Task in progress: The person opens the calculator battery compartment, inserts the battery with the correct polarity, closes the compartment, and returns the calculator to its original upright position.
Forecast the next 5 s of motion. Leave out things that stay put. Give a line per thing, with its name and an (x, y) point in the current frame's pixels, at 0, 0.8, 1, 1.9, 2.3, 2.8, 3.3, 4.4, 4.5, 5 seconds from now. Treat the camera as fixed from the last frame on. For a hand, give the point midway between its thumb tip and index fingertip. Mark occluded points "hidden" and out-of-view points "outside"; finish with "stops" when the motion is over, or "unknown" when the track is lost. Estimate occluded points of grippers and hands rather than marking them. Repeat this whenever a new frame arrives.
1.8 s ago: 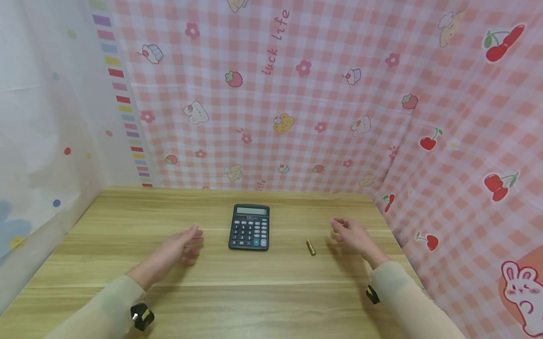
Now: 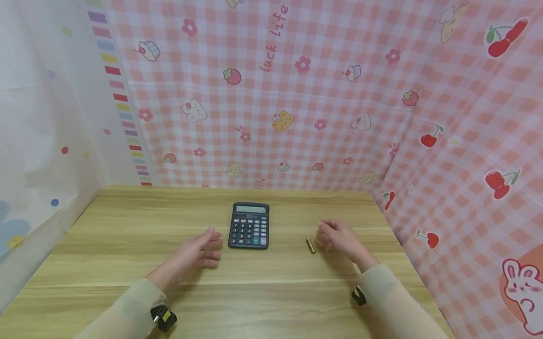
left hand: (218, 230) (225, 226) (226, 227) (233, 229) (231, 227) (227, 225) (229, 224) (234, 234) stops
right hand: (315, 221) (303, 220) (300, 220) (283, 225) (275, 229) (268, 229) stops

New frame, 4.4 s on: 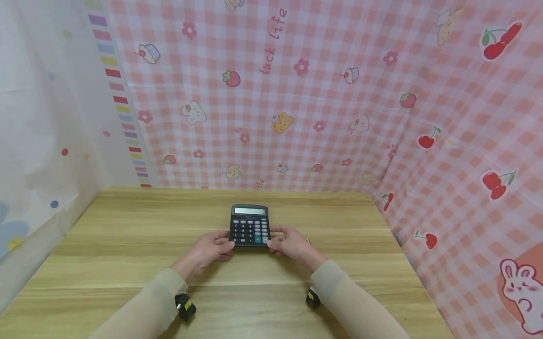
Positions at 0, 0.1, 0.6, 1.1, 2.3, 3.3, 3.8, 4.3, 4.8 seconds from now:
right hand: (267, 234) (267, 234) (266, 231) (266, 226) (273, 215) (280, 212) (279, 213) stops

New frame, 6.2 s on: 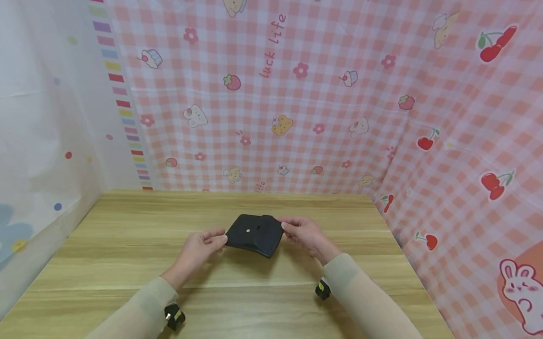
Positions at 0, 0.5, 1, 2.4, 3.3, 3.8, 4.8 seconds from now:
black desktop calculator: (255, 234) (255, 238) (254, 241) (252, 257) stops
small black battery cover: (263, 230) (263, 233) (263, 236) (261, 254) stops
left hand: (227, 232) (231, 240) (231, 246) (234, 251) (245, 254) stops
right hand: (278, 221) (277, 221) (276, 221) (271, 234) stops

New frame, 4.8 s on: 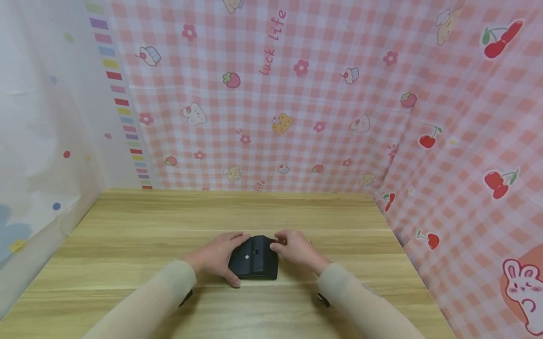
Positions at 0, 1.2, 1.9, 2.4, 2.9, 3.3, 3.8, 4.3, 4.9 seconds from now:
right hand: (271, 237) (255, 258) (256, 261) (258, 260) stops

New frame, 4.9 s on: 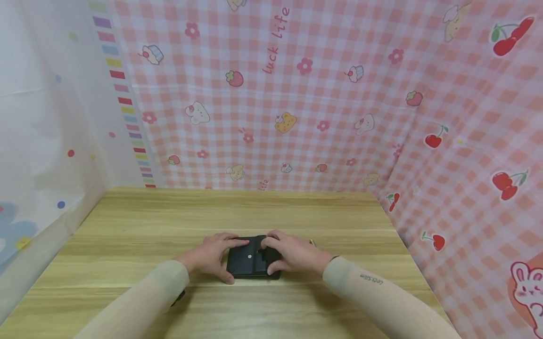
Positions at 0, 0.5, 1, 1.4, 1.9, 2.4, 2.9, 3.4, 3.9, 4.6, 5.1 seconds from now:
small black battery cover: (263, 253) (263, 253) (264, 253) (267, 245) (278, 229) (285, 221) (306, 201) (325, 193) (338, 196) (337, 206) hidden
right hand: (263, 256) (264, 252) (264, 251) (265, 241) (274, 229) (281, 221) (298, 201) (315, 193) (329, 202) (330, 212) (329, 215)

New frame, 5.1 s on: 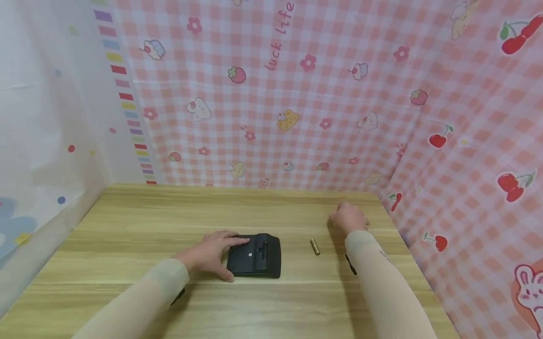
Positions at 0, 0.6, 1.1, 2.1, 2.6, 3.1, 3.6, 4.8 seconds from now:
gold AA battery: (315, 247) (315, 247) (315, 247) (315, 247) (312, 241) (309, 236) (306, 230) (274, 236)
right hand: (331, 214) (330, 215) (329, 210) (308, 236) (308, 239) (306, 235) (303, 226) (274, 232)

